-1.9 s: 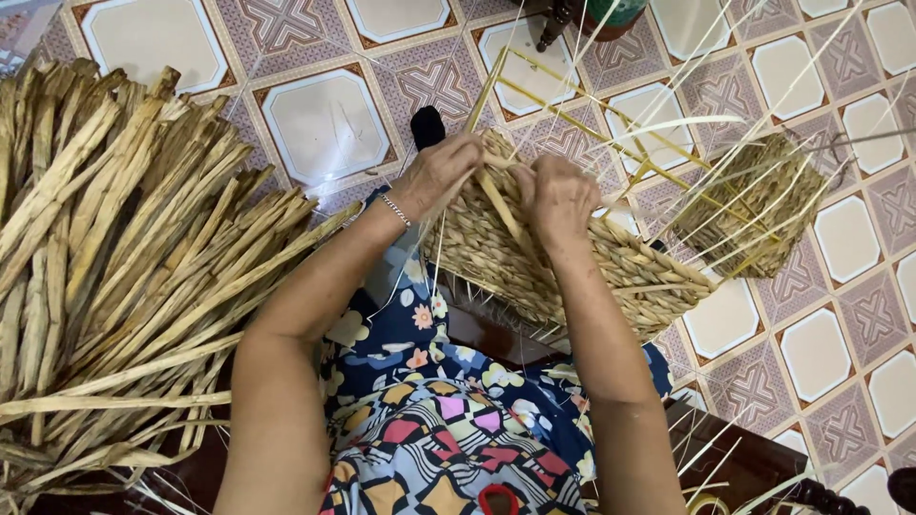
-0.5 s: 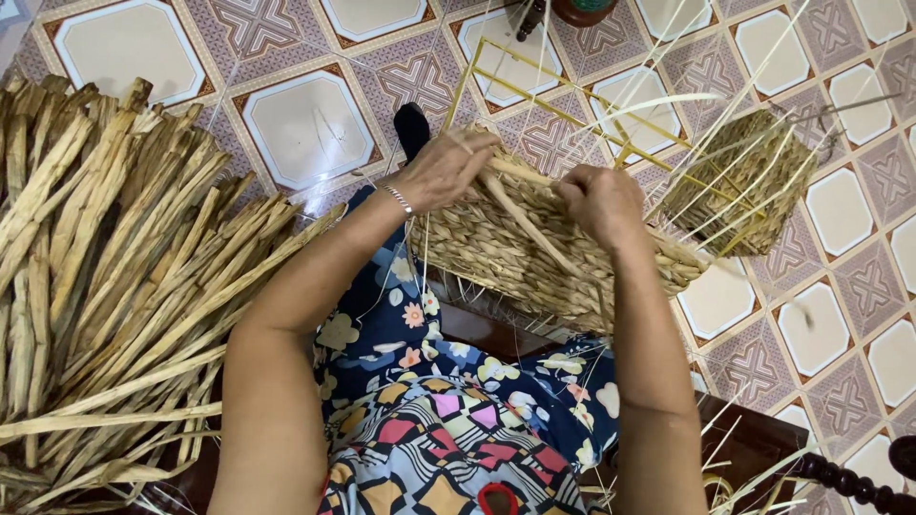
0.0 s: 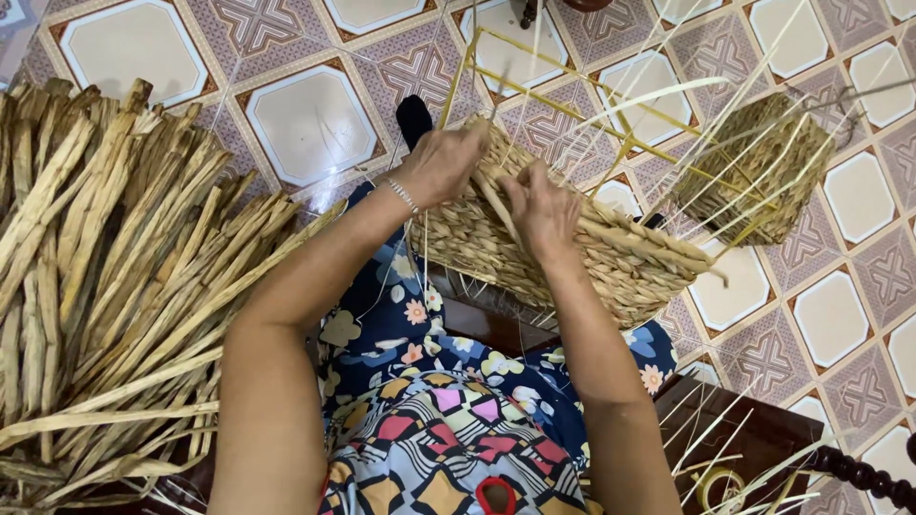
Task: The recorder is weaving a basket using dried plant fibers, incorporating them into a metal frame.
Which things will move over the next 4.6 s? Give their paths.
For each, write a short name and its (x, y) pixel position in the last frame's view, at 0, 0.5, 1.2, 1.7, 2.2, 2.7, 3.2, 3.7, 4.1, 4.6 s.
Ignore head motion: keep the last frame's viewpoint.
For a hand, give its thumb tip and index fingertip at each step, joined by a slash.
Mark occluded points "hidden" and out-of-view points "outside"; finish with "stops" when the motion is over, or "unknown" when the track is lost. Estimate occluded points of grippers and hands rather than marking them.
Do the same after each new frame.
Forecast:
left hand: (468, 148)/(476, 145) (491, 157)/(504, 147) (493, 167)/(507, 156) (493, 159)/(496, 156) (502, 163)/(521, 142) (515, 208)/(509, 187) (498, 141)/(510, 142) (501, 167)/(502, 167) (509, 152)/(522, 120) (507, 195)/(538, 177)
right hand: (506, 177)/(529, 178) (535, 207)/(545, 198) (558, 188)/(564, 192) (524, 183)/(546, 179) (539, 210)/(551, 203) (542, 192)/(581, 189) (609, 218)/(631, 232) (534, 175)/(560, 179) (527, 217)/(551, 200) (564, 192)/(561, 181)

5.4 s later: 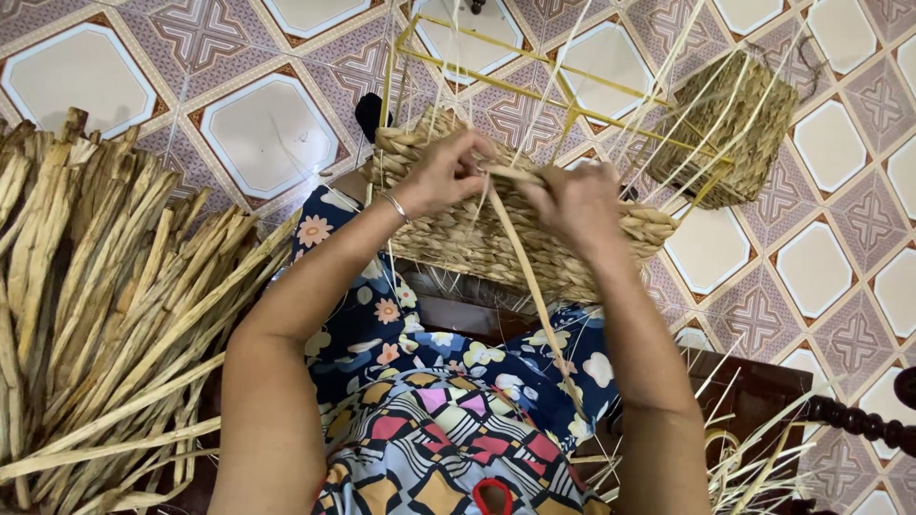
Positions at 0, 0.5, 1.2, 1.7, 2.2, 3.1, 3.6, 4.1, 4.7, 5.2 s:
partly woven basket on yellow metal frame: (521, 193) (519, 192) (518, 189) (520, 193) (515, 191) (509, 189) (512, 188) (505, 188) (500, 181) (519, 188)
left hand: (490, 167)/(487, 161) (486, 160)/(481, 152) (487, 146)/(488, 119) (493, 192)/(513, 172) (495, 170)/(511, 148) (496, 148)/(508, 133) (516, 202)/(524, 177) (521, 172)/(523, 154) (512, 146)/(506, 138) (534, 145)/(545, 116)
right hand: (520, 192)/(537, 186) (510, 173)/(530, 171) (505, 205)/(533, 190) (545, 170)/(549, 163) (564, 186)/(574, 183) (536, 196)/(543, 184) (545, 166)/(559, 173) (551, 179)/(564, 187) (533, 169)/(557, 180) (565, 169)/(590, 183)

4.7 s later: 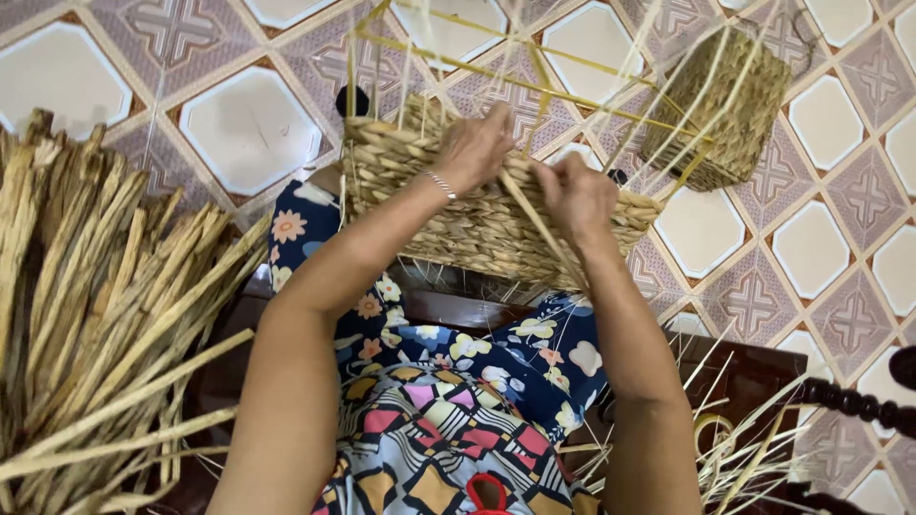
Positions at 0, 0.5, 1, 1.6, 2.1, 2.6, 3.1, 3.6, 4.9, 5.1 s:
partly woven basket on yellow metal frame: (498, 179) (517, 187) (497, 170) (459, 191) (503, 196) (500, 197) (487, 197) (495, 198) (500, 186) (500, 187)
dried plant fiber strand: hidden hidden hidden (172, 195) (521, 239) (644, 351) (652, 261) (671, 254) (535, 89) (526, 90)
left hand: (511, 144)/(505, 135) (533, 144)/(544, 115) (219, 77)/(218, 68) (196, 139)/(201, 133) (479, 187)/(473, 191) (493, 173)/(495, 155) (460, 187)/(462, 185) (484, 190)/(484, 182) (503, 160)/(508, 158) (504, 170)/(508, 178)
right hand: (532, 167)/(555, 178) (564, 168)/(588, 183) (562, 167)/(584, 179) (500, 174)/(501, 167) (665, 200)/(637, 183) (914, 216)/(910, 208) (509, 196)/(517, 197) (504, 187)/(519, 182) (533, 158)/(538, 125) (536, 151)/(532, 122)

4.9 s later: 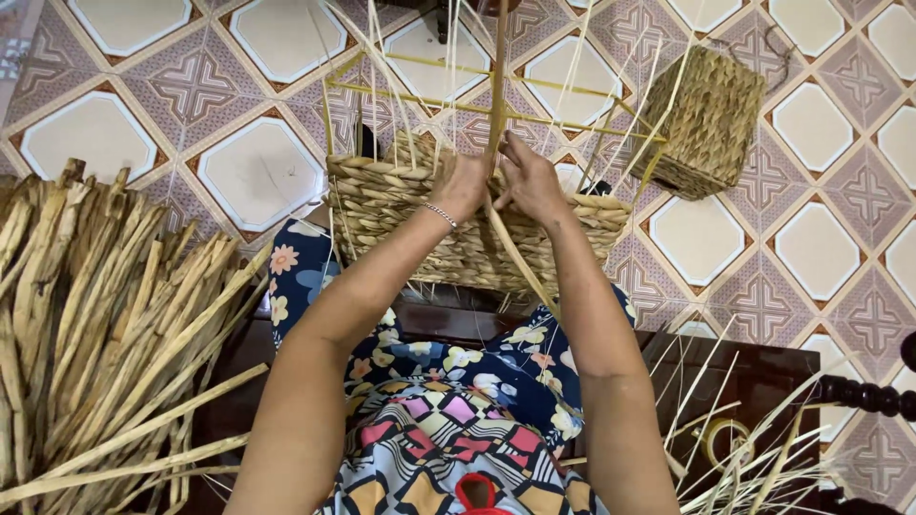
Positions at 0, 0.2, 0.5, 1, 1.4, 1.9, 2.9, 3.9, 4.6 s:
dried plant fiber strand: (498, 100) (491, 102) (494, 129) (491, 117) (508, 143) (494, 134) hidden (699, 251) (665, 263)
left hand: (479, 169)/(485, 167) (482, 178)/(488, 185) (479, 175)/(487, 164) (506, 163)/(496, 169) (502, 157)/(488, 164) (497, 164)/(489, 154) (508, 172)/(503, 169) (515, 192)/(515, 173) (509, 171)/(497, 166)
right hand: (504, 163)/(505, 132) (506, 156)/(501, 131) (509, 152)/(509, 144) (514, 149)/(505, 155) (529, 167)/(518, 176) (511, 152)/(514, 158) (508, 234)/(533, 203) (542, 179)/(544, 186) (524, 195)/(545, 202)

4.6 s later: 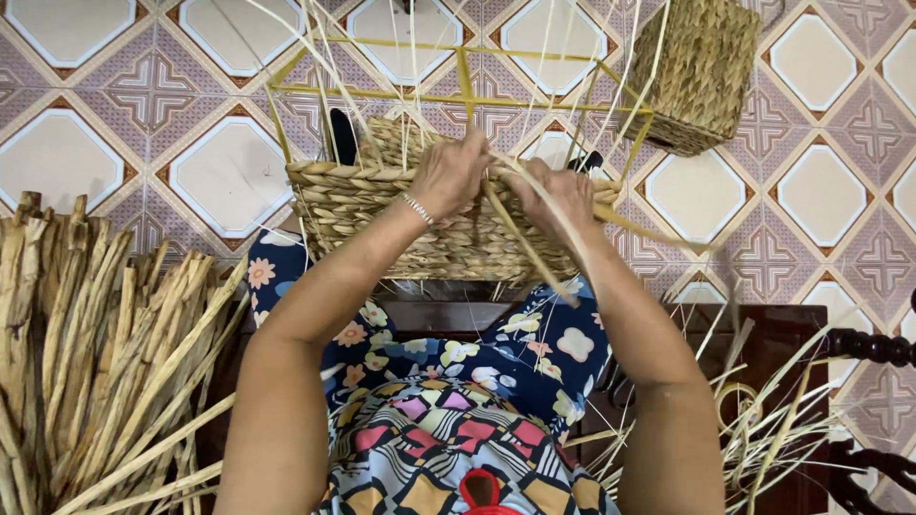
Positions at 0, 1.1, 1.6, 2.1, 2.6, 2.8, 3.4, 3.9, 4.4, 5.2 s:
partly woven basket on yellow metal frame: (455, 183) (452, 190) (452, 190) (445, 182) (436, 202) (452, 189) (471, 178) (469, 188) (434, 191) (464, 198)
dried plant fiber strand: (658, 236) (677, 282) (688, 276) (664, 274) (646, 226) (616, 245) (546, 177) (540, 184) (597, 226) (632, 233)
dried plant fiber strand: hidden hidden hidden hidden hidden hidden hidden (176, 278) (304, 256) (716, 170)
left hand: (489, 157)/(476, 152) (518, 209)/(505, 188) (495, 179)/(497, 175) (499, 156)/(490, 142) (499, 162)/(492, 160) (510, 157)/(519, 148) (380, 155)/(389, 147) (218, 238)/(219, 232) (400, 202)/(401, 187) (515, 187)/(515, 177)
right hand: (507, 180)/(530, 185) (535, 165)/(551, 167) (529, 172)/(541, 177) (534, 192)/(543, 201) (531, 191)/(546, 184) (529, 180)/(533, 173) (562, 171)/(575, 172) (562, 178)/(568, 177) (464, 191)/(459, 166) (625, 167)/(629, 166)

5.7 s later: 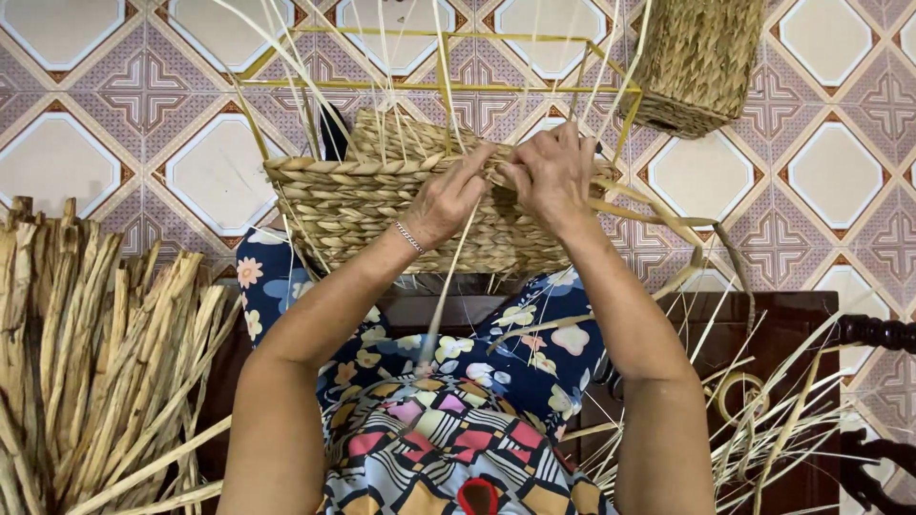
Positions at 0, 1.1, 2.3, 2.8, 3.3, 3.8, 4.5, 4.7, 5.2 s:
dried plant fiber strand: (651, 219) (694, 222) (665, 176) (626, 176) (673, 168) (683, 182) (684, 183) (717, 180) (630, 229)
dried plant fiber strand: (690, 243) (715, 285) (667, 246) (643, 245) (647, 256) (615, 251) (607, 204) (698, 240) (645, 298)
left hand: (476, 180)/(470, 183) (496, 152)/(510, 147) (504, 156)/(503, 142) (500, 140)/(502, 105) (501, 139)/(499, 104) (499, 142)/(508, 125) (515, 138)/(511, 117) (515, 148)/(528, 132) (540, 167)/(524, 159)
right hand: (502, 168)/(516, 165) (569, 192)/(577, 182) (523, 153)/(555, 149) (636, 186)/(669, 197) (730, 154)/(766, 154) (571, 175)/(572, 174) (573, 196)/(577, 195) (590, 150)/(609, 150) (584, 140)/(599, 145)

